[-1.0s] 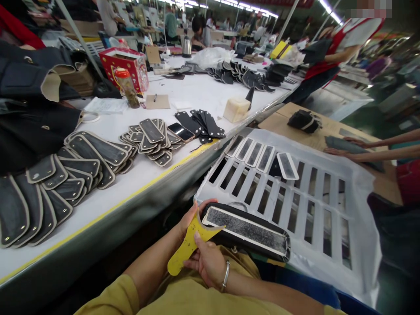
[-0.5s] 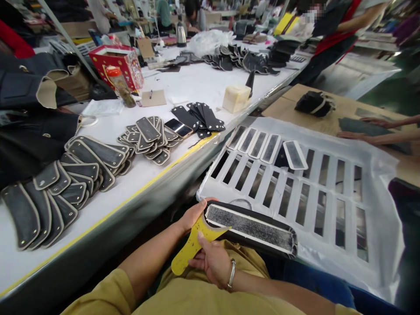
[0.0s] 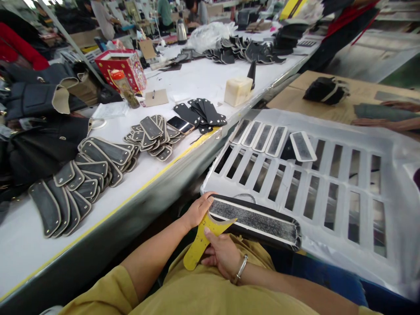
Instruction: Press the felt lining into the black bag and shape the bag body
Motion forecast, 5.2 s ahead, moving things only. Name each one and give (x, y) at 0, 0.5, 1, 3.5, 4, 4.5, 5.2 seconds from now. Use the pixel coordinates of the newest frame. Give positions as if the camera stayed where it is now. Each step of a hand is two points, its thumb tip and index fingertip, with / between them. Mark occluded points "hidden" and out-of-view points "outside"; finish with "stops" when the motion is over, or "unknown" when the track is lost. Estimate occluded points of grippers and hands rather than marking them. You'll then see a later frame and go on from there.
yellow plastic scraper tool: (203, 239) (237, 250) (216, 205) (191, 189) (196, 192) (198, 183) (201, 173)
black bag with grey felt base: (255, 223) (251, 227) (247, 228) (240, 221) (241, 224) (242, 220) (233, 214)
left hand: (213, 197)/(219, 193) (194, 200)/(210, 196) (204, 218)/(205, 197) (201, 215)/(204, 198) (203, 217)/(205, 198) (201, 212)/(205, 197) (204, 202)/(212, 190)
right hand: (202, 227)/(201, 234) (237, 234)/(232, 235) (212, 191)/(214, 191) (197, 177)/(196, 182) (199, 180)/(199, 185) unknown

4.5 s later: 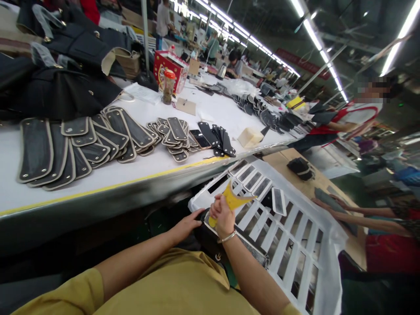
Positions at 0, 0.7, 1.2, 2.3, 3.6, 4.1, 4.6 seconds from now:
yellow plastic scraper tool: (228, 196) (226, 191) (211, 194) (273, 256) (273, 250) stops
black bag with grey felt base: (235, 240) (229, 232) hidden (239, 246) (237, 244) (229, 255) (233, 249)
left hand: (202, 220)/(207, 208) (207, 212)/(216, 205) unknown

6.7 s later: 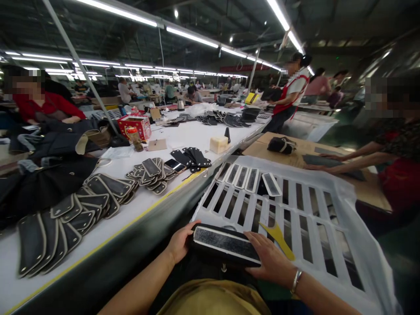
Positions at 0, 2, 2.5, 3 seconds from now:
black bag with grey felt base: (226, 249) hidden hidden (226, 239)
black studded base panel: (152, 167) (152, 167) (152, 164) (131, 163)

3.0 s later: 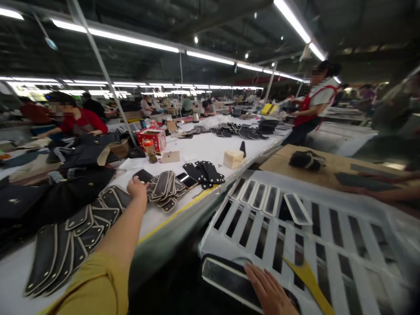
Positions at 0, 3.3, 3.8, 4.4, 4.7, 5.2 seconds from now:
black bag with grey felt base: (240, 287) (248, 267) (255, 268) stops
black studded base panel: (142, 178) (237, 294) (238, 295) (233, 296) (233, 296) (237, 296)
left hand: (144, 173)/(147, 177) (208, 265)/(196, 276) (208, 266)/(197, 277) (201, 268)/(192, 277) (203, 268)/(193, 277) (206, 267)/(197, 277)
right hand: (251, 313)/(242, 271) (302, 314)/outside outside outside outside outside

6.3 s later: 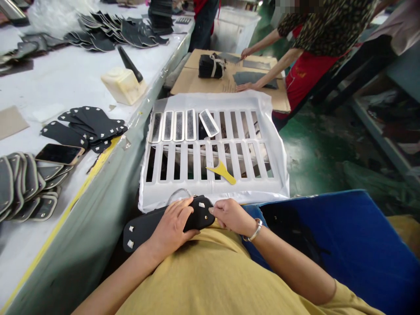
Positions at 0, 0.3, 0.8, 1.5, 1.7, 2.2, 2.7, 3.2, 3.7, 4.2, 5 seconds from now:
left hand: (196, 228)/(194, 214) (196, 227)/(195, 214) (201, 225)/(200, 210) (204, 224)/(210, 209) (203, 224)/(209, 209) (202, 223)/(206, 206) (203, 224)/(207, 205) (203, 223)/(207, 204) (205, 224)/(208, 206) (203, 224)/(209, 204) (179, 230)/(183, 199)
right hand: (210, 210)/(220, 220) (211, 211)/(219, 221) (211, 209)/(219, 221) (224, 207)/(227, 214) (218, 211)/(221, 212) (212, 211)/(211, 199) (214, 206)/(215, 208) (212, 207)/(216, 213) (225, 200)/(226, 206) (212, 214)/(211, 201) (206, 212)/(193, 193)

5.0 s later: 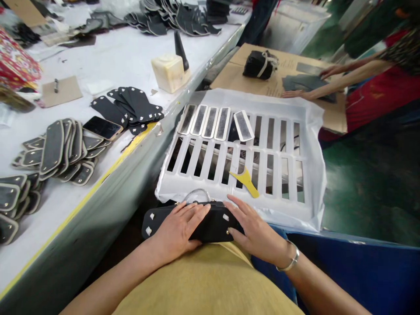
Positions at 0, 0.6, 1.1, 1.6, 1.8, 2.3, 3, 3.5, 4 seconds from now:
black bag with grey felt base: (196, 205) (189, 212) (177, 207) (172, 206) (173, 207) (175, 206) (170, 208) (167, 208) (134, 245)
black studded base panel: (194, 224) (190, 230) (185, 226) (182, 226) (183, 226) (183, 225) (180, 225) (180, 224) (176, 227)
left hand: (198, 238)/(210, 208) (175, 240)/(185, 209) (148, 224)/(143, 227) (139, 227)/(140, 240) (144, 224)/(137, 238) (144, 222)/(140, 234) (140, 223)/(137, 233) (141, 224)/(138, 233) (132, 219)/(132, 230)
right hand: (232, 230)/(222, 204) (200, 248)/(198, 211) (200, 244)/(199, 209) (200, 242)/(199, 210) (200, 240)/(198, 209) (199, 238)/(197, 209) (198, 236)/(194, 209) (179, 241)/(176, 209) (161, 236)/(157, 211)

